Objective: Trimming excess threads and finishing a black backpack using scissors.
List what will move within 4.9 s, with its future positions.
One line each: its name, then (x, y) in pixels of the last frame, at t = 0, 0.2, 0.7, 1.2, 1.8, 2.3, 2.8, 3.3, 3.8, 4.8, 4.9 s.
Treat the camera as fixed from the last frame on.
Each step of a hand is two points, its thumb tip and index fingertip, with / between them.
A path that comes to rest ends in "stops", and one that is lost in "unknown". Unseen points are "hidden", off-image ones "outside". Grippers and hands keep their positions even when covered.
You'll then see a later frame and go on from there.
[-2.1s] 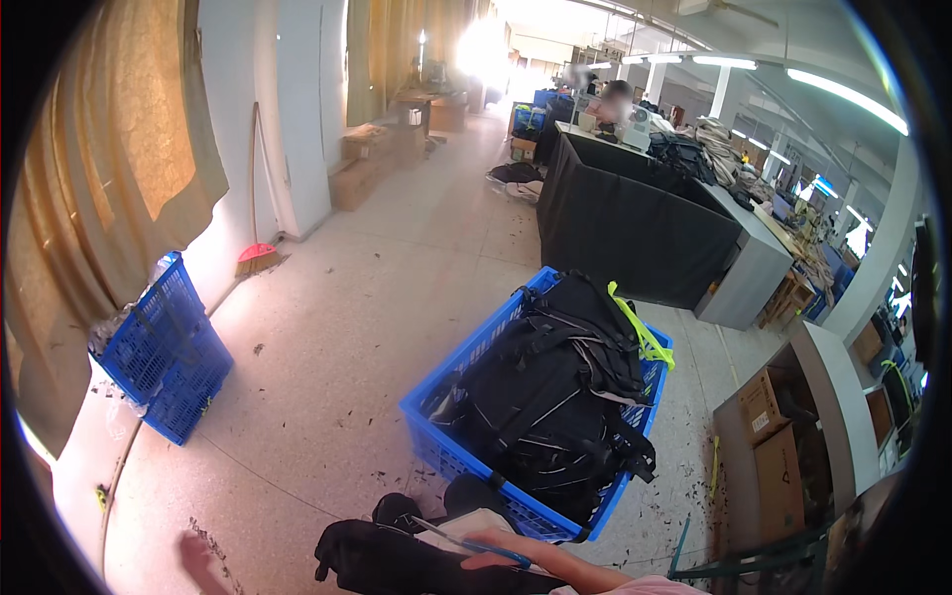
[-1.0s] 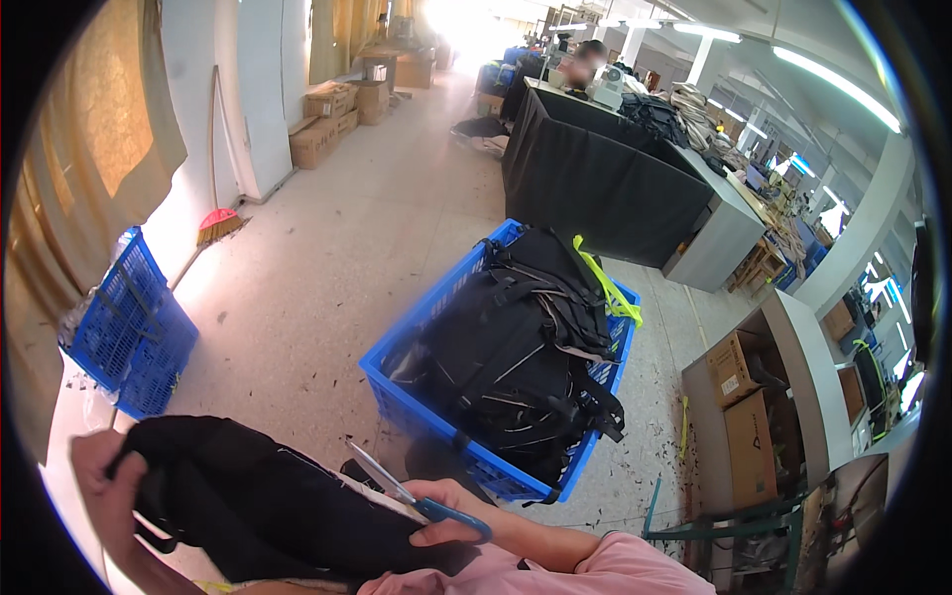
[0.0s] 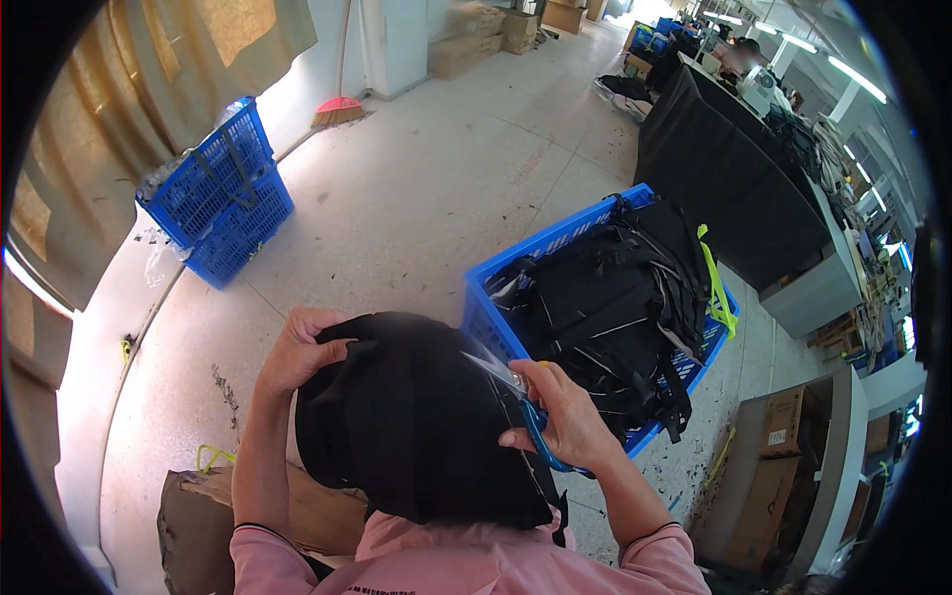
scissors with blue and yellow handles: (524, 403) (518, 395) (516, 402) (523, 395) (538, 390) (543, 338) (636, 324) (595, 413) (570, 419) (572, 419) (560, 413)
black backpack: (416, 419) (415, 423) (417, 423) (423, 424) (430, 429) (447, 428) (473, 376) (432, 436) (447, 449) stops
left hand: (358, 350)/(365, 336) (357, 354)/(366, 338) (362, 358)/(371, 343) (366, 364)/(375, 350) (381, 376)/(388, 362) (444, 357)/(438, 341) (391, 385)/(393, 358) (411, 404)/(428, 375) (422, 422)/(453, 393) (422, 435)/(447, 409) (425, 439)/(451, 412)
right hand: (497, 444)/(516, 367) (495, 438)/(514, 363) (494, 433)/(517, 389) (499, 432)/(516, 373) (517, 426)/(530, 370) (511, 381)/(512, 331) (591, 342)/(598, 302) (568, 457)/(579, 395) (559, 460)/(569, 403) (565, 452)/(577, 412) (558, 446)/(571, 403)

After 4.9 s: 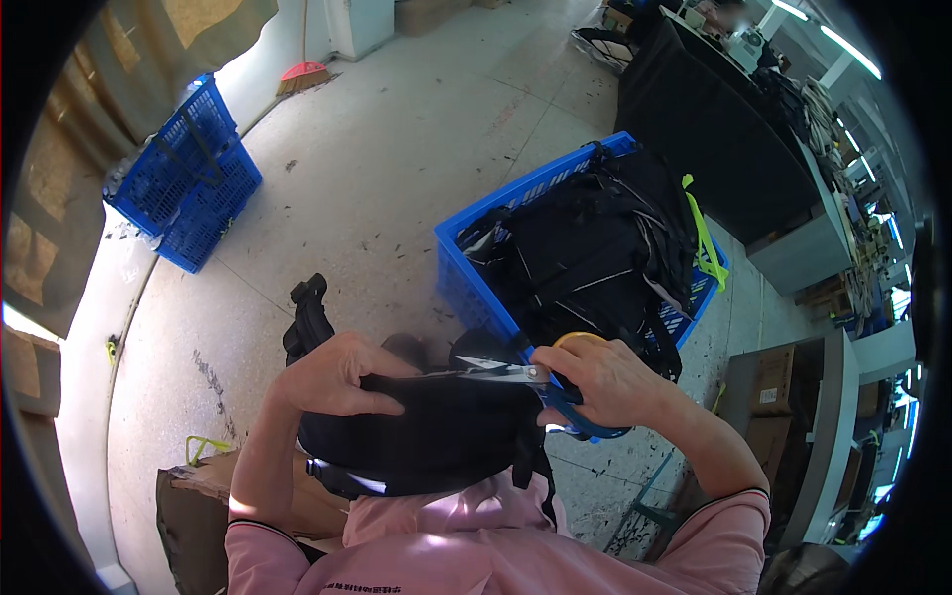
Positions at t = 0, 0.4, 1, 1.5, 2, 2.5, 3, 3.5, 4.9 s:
scissors with blue and yellow handles: (541, 378) (562, 383) (505, 343) (554, 353) (573, 389) (585, 380) (578, 381) (569, 367) (529, 339)
black backpack: (421, 430) (427, 428) (434, 425) (417, 398) (431, 398) (429, 387) (437, 388) (423, 390) (413, 389)
left hand: (395, 412)/(421, 382) (398, 410)/(418, 375) (428, 406)/(428, 371) (305, 396)/(309, 369) (377, 329)/(377, 314) (331, 329)/(328, 304) (330, 334)/(327, 310) (323, 340)/(317, 316) (315, 352)/(309, 320)
right hand: (541, 415)/(554, 366) (557, 418)/(572, 376) (493, 372)/(481, 328) (528, 382)/(520, 344) (550, 419)/(545, 375) (573, 431)/(582, 362) (569, 419)/(579, 375) (564, 409)/(570, 359) (526, 386)/(527, 329)

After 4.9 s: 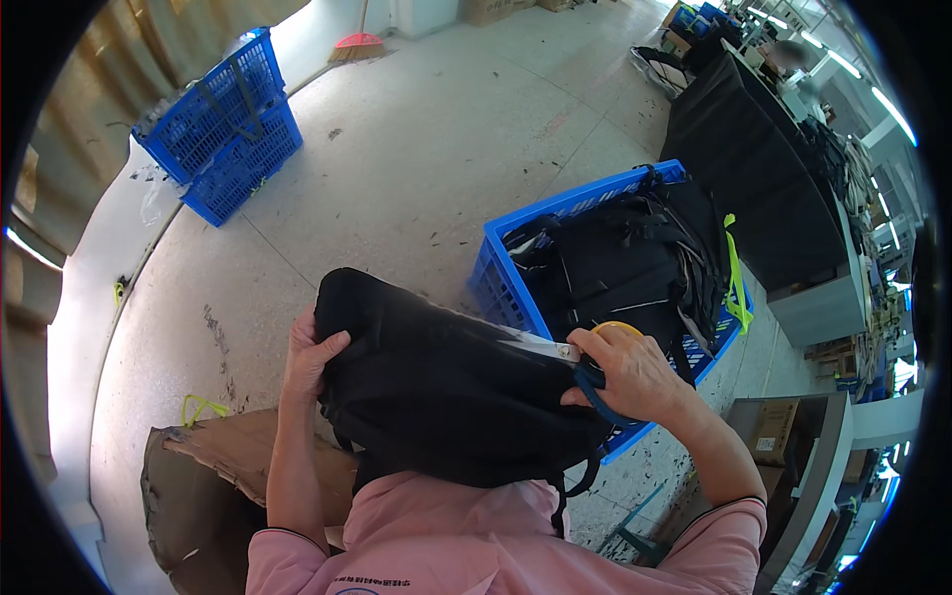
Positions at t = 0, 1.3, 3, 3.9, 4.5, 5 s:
scissors with blue and yellow handles: (577, 357) (565, 341) (584, 440) (531, 444) (531, 432) (712, 406)
black backpack: (528, 241) (528, 241) (528, 241) (532, 248) (588, 240) (583, 410)
left hand: (350, 337)/(345, 301) (347, 341)/(343, 307) (302, 365)/(287, 344) (498, 287)/(498, 278) (536, 231)/(522, 226) (450, 298)/(435, 224)
right hand: (566, 403)/(577, 347) (555, 371)/(571, 334) (568, 435)/(583, 425) (514, 450)/(539, 429) (513, 437)/(540, 420) (674, 420)/(711, 368)

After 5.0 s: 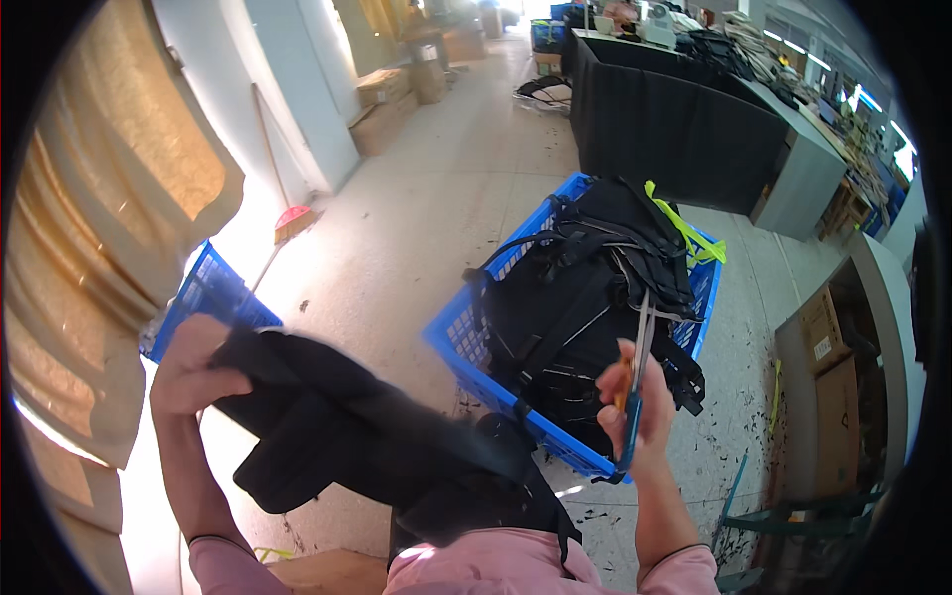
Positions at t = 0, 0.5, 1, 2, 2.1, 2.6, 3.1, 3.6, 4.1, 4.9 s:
scissors with blue and yellow handles: (634, 390) (537, 445) (558, 432) (545, 445) (536, 444) (548, 440) (512, 430) (528, 430) (522, 434) (491, 438)
black backpack: (372, 439) (442, 496) (447, 494) (426, 513) (424, 514) (420, 511) (407, 500) (425, 496) (411, 502) (396, 507)
left hand: (264, 392)/(268, 361) (429, 429)/(433, 413) (446, 437)/(447, 425) (437, 454)/(435, 443) (438, 457)/(436, 444) (436, 459)/(418, 427) (349, 461)/(345, 438) (337, 445)/(323, 433) (333, 453)/(319, 441) (330, 464)/(317, 450)
right hand: (585, 424)/(618, 354) (514, 472)/(520, 427) (545, 480)/(546, 414) (537, 485)/(547, 441) (530, 486)/(539, 439) (538, 480)/(539, 429) (497, 458)/(482, 419) (530, 484)/(513, 408) (526, 479)/(521, 426) (491, 482)/(496, 430)

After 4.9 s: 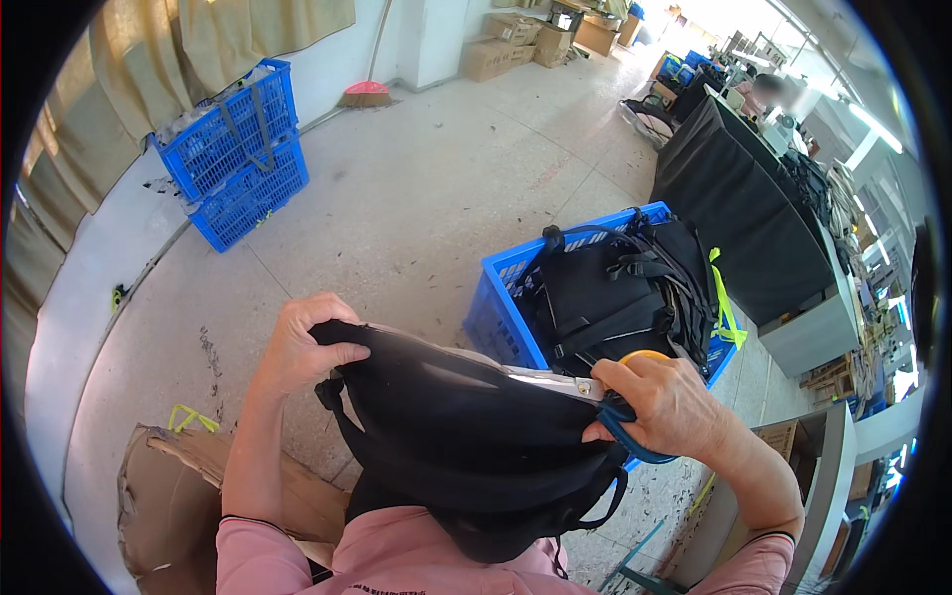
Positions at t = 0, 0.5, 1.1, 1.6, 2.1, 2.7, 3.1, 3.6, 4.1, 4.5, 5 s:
scissors with blue and yellow handles: (599, 394) (575, 394) (561, 399) (549, 407) (564, 406) (538, 419) (525, 416) (533, 423) (530, 416) (527, 417) (517, 409)
black backpack: (476, 443) (465, 446) (457, 456) (463, 474) (459, 476) (453, 481) (453, 479) (447, 471) (442, 459) stops
left hand: (366, 358)/(358, 335) (347, 369)/(342, 346) (342, 385)/(334, 370) (347, 410)/(341, 395) (349, 420)/(340, 405) (347, 419)/(345, 407) (353, 422)/(351, 410) (338, 407)/(342, 368) (344, 403)/(345, 380) (339, 418)/(336, 396) (342, 426)/(338, 398)
right hand: (583, 440)/(606, 388) (563, 439)/(588, 391) (554, 449)/(573, 402) (549, 472)/(559, 406) (561, 474)/(566, 400) (539, 479)/(552, 421) (527, 481)/(536, 416) (534, 481)/(541, 423) (522, 477)/(534, 416) (520, 473)/(538, 418) (513, 467)/(526, 408)

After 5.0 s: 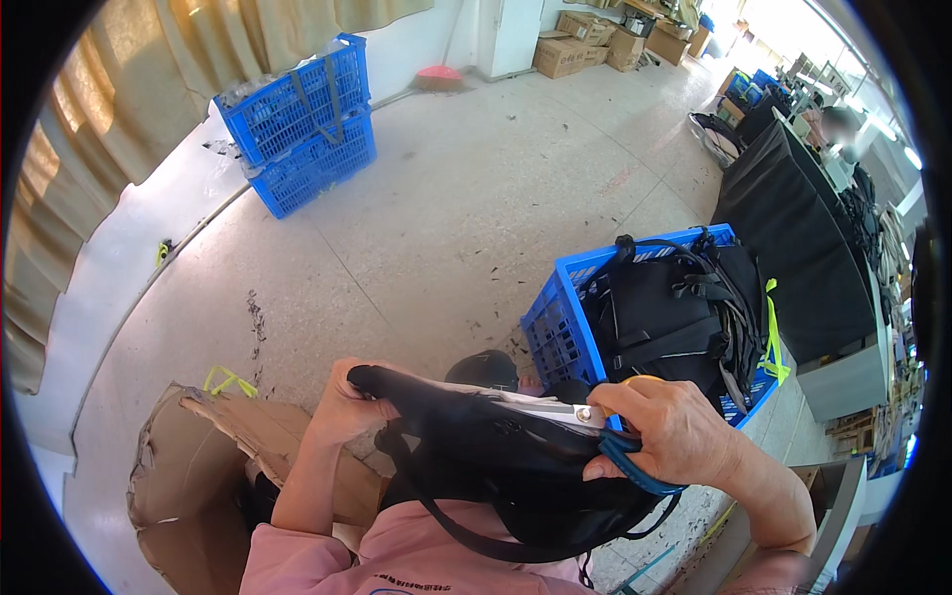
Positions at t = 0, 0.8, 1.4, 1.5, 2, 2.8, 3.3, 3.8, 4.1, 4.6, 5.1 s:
scissors with blue and yellow handles: (597, 419) (586, 411) (578, 406) (578, 406) (607, 385) (704, 389) (662, 438) (651, 447) (638, 441) (631, 451) (651, 433)
black backpack: (503, 464) (511, 464) (518, 462) (519, 462) (509, 448) (603, 345) (537, 414) (563, 434) (566, 446) (555, 453) (550, 451)
left hand: (409, 416)/(408, 386) (418, 410)/(423, 381) (433, 407)/(439, 382) (435, 408)/(442, 383) (425, 405)/(429, 379) (395, 410)/(393, 390) (528, 329)/(525, 302) (520, 345)/(515, 307) (529, 365)/(522, 326) (516, 379)/(511, 339) (518, 387)/(519, 348)
right hand: (583, 477)/(605, 420) (576, 466)/(595, 407) (570, 459)/(585, 399) (568, 458)/(585, 398) (593, 440)/(612, 374) (656, 403)/(664, 353) (623, 455)/(640, 423) (631, 481)/(646, 427) (624, 482)/(624, 416) (611, 491)/(624, 432) (622, 472)/(640, 413)

